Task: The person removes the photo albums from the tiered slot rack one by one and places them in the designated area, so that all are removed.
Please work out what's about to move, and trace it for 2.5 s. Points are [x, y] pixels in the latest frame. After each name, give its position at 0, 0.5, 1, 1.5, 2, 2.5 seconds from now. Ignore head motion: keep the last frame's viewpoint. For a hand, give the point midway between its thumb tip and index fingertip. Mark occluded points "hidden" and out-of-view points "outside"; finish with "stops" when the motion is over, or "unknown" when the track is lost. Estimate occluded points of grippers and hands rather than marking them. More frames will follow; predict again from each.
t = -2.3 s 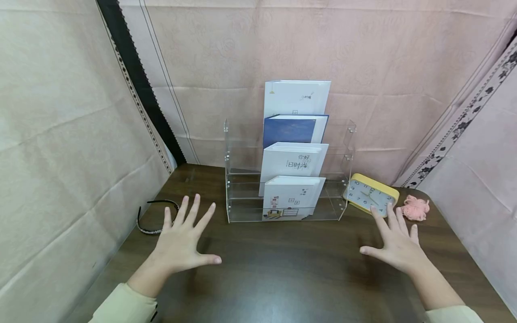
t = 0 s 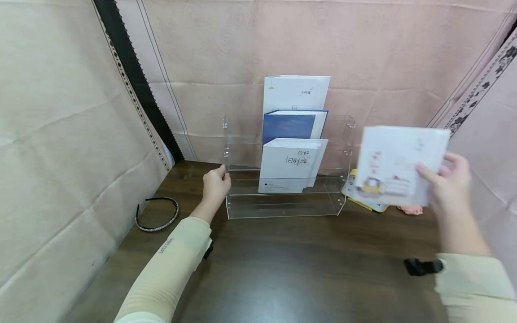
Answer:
white photo album with black lettering: [291, 166] [291, 166] [291, 166] [291, 166] [292, 165] [279, 155]

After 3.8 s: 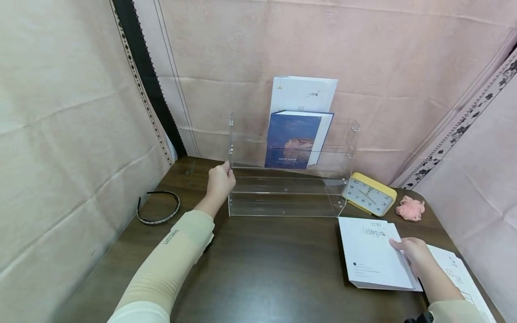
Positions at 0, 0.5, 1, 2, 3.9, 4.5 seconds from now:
white photo album with black lettering: [374, 227] [370, 252] stops
blue photo album: [296, 140] [296, 140] [296, 140] [300, 124] [309, 252] [309, 252]

